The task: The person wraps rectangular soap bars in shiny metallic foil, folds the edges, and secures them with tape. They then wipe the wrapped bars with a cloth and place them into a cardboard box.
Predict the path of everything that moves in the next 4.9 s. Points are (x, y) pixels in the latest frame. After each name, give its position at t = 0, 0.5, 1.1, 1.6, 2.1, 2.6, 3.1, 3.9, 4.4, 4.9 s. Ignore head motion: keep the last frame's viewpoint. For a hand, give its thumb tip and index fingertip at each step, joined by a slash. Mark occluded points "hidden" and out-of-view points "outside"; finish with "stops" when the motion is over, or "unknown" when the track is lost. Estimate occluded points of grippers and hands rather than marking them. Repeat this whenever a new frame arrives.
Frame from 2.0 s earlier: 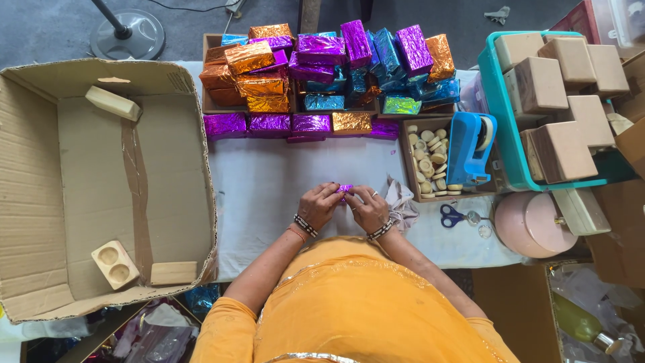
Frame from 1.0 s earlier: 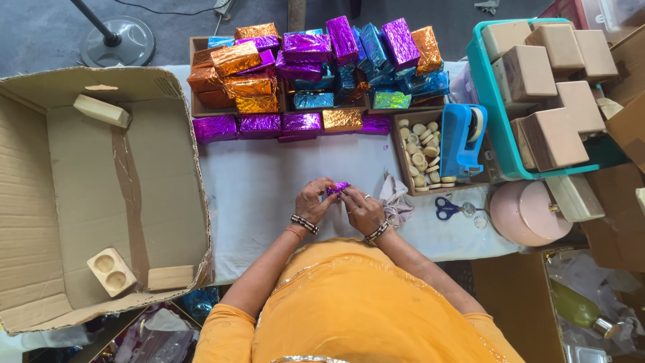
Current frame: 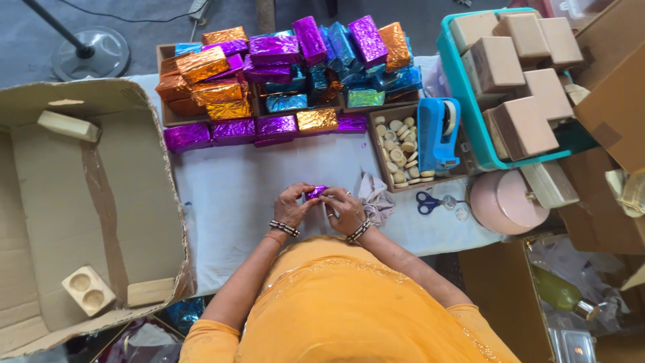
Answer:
right hand: (330, 209)/(321, 198) (330, 207)/(321, 198) (426, 161)/(426, 159) (448, 152)/(450, 156) (453, 167)/(453, 171) (450, 172)/(452, 174) (376, 187)/(375, 186) (324, 192)/(327, 196) (324, 195)/(333, 194) (322, 197)/(332, 188)

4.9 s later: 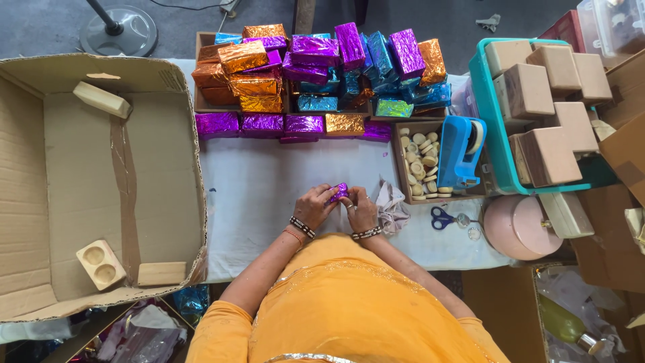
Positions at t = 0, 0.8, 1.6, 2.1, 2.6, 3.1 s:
purple foil-wrapped bar: (339, 193) (327, 214) (352, 156) (350, 122) stops
left hand: (337, 203)/(337, 189) (321, 223)/(325, 204) (293, 207)/(294, 204) stops
right hand: (341, 197)/(352, 190) (343, 203)/(343, 209) (366, 161)/(364, 161) (360, 128)/(364, 128) (363, 132)/(376, 132) (379, 219)/(383, 205)

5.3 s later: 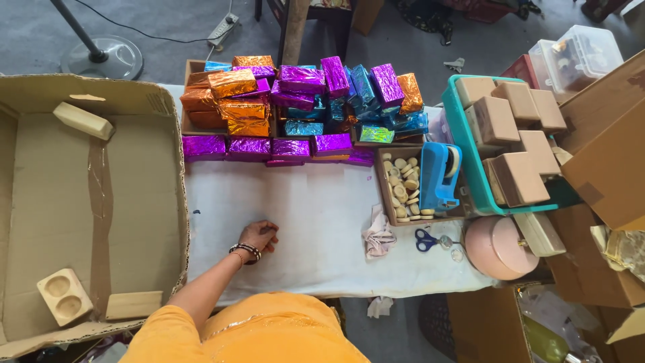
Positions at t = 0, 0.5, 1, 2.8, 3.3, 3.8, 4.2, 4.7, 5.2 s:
pale pink cloth: (379, 235) (379, 235) (379, 235) (376, 233) (378, 225) (374, 222) (370, 222) (302, 238) (299, 239)

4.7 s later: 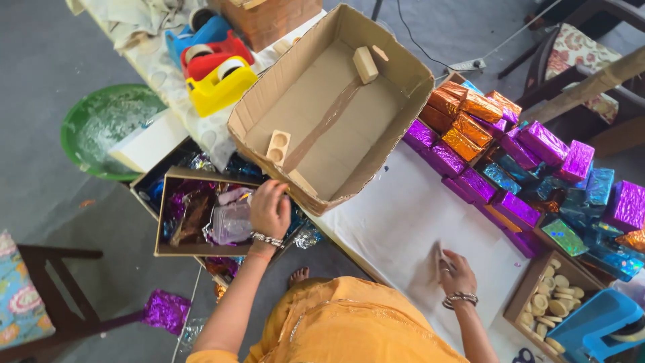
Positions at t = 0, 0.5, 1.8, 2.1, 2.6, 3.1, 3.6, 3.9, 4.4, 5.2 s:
pale pink cloth: (441, 260) (437, 261) (441, 267) (446, 269) (452, 271) (457, 272) (450, 274) (448, 283) (448, 281) (448, 277)
pale wooden block with bevelled edges: (365, 65) (365, 65) (365, 65) (365, 65) (365, 65) (365, 65) (365, 65) (365, 65) (350, 66) (376, 71)
flat pale wooden block: (302, 184) (302, 184) (302, 184) (302, 184) (291, 195) (273, 143) (267, 145) stops
left hand: (282, 194)/(277, 181) (319, 195)/(317, 195) (290, 189)/(296, 187) (275, 164)/(279, 148) (281, 197)/(285, 190) (269, 149)/(266, 135) (316, 128)/(319, 107) (361, 101)/(364, 72) (360, 100)/(356, 83) (363, 73)/(353, 64)
right hand: (444, 264)/(448, 253) (433, 286)/(435, 269) (428, 308)/(442, 274) (439, 294)/(443, 277) (434, 311)/(448, 278) (439, 311)/(453, 280) (431, 314)/(447, 282) (424, 323)/(441, 289) (414, 309)/(443, 289) (416, 307)/(445, 286)

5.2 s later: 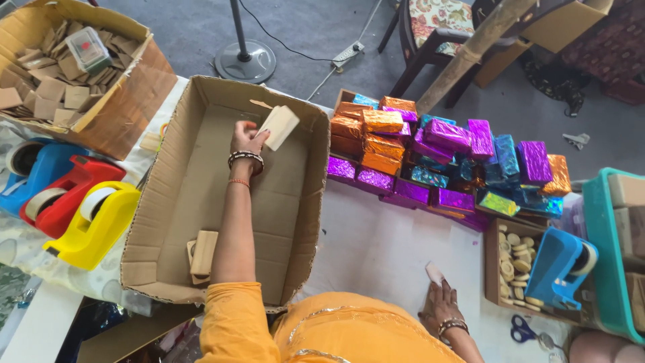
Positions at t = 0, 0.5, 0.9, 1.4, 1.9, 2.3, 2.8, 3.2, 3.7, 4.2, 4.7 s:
pale pink cloth: (434, 273) (429, 279) (419, 280) (425, 297) (394, 274) (387, 284) (429, 303) (441, 275) (441, 260) (437, 267) (416, 303)
pale wooden block with bevelled edges: (278, 127) (407, 256) (400, 271) (397, 287) (393, 313) (397, 315) (387, 291) (414, 283) (433, 314) (436, 312) (420, 258)
left hand: (267, 131)/(252, 125) (395, 245)/(397, 228) (385, 291)/(391, 271) (378, 293)/(374, 268) (386, 318)/(365, 274) (388, 317)/(375, 274) (380, 287)/(362, 259) (392, 252)/(406, 248) (421, 281)/(430, 284) (427, 281)/(433, 281) (403, 231)/(405, 230)
right hand: (420, 316)/(436, 281) (413, 318)/(430, 285) (419, 308)/(420, 291) (432, 323)/(429, 308) (398, 296)/(397, 284) (388, 294)/(386, 281) (432, 314)/(435, 305) (445, 297)/(447, 283) (456, 259)/(451, 258) (450, 269)/(444, 267) (407, 320)/(410, 310)

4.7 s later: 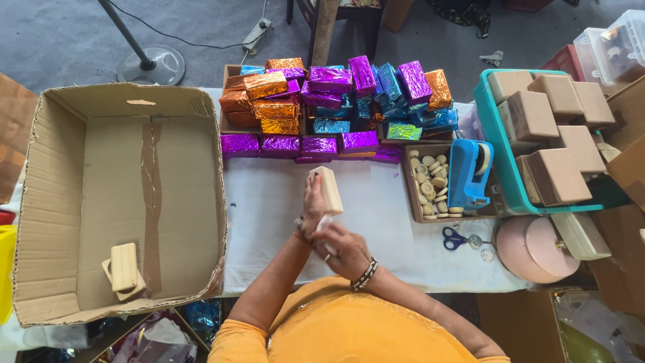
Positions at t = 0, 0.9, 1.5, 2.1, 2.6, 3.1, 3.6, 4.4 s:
pale pink cloth: (321, 228) (333, 181) (355, 186) (362, 187) (370, 199) (375, 203) (324, 197) (337, 202)
pale wooden block with bevelled edges: (326, 191) (337, 215) (341, 205) (346, 213) (352, 210) (356, 202) (344, 198) (346, 232)
left hand: (315, 175)/(321, 174) (332, 193)/(349, 193) (341, 198)/(341, 188) (341, 196)/(353, 195) (351, 195)/(355, 192) (348, 203)/(331, 187) (328, 194)/(338, 188) (344, 209)/(353, 209)
right hand: (317, 245)/(316, 235) (348, 197)/(350, 189) (358, 200)/(360, 191) (369, 186)/(367, 187) (374, 183)/(364, 192) (373, 185)/(370, 184) (333, 214)/(328, 207) (349, 197)/(349, 197)

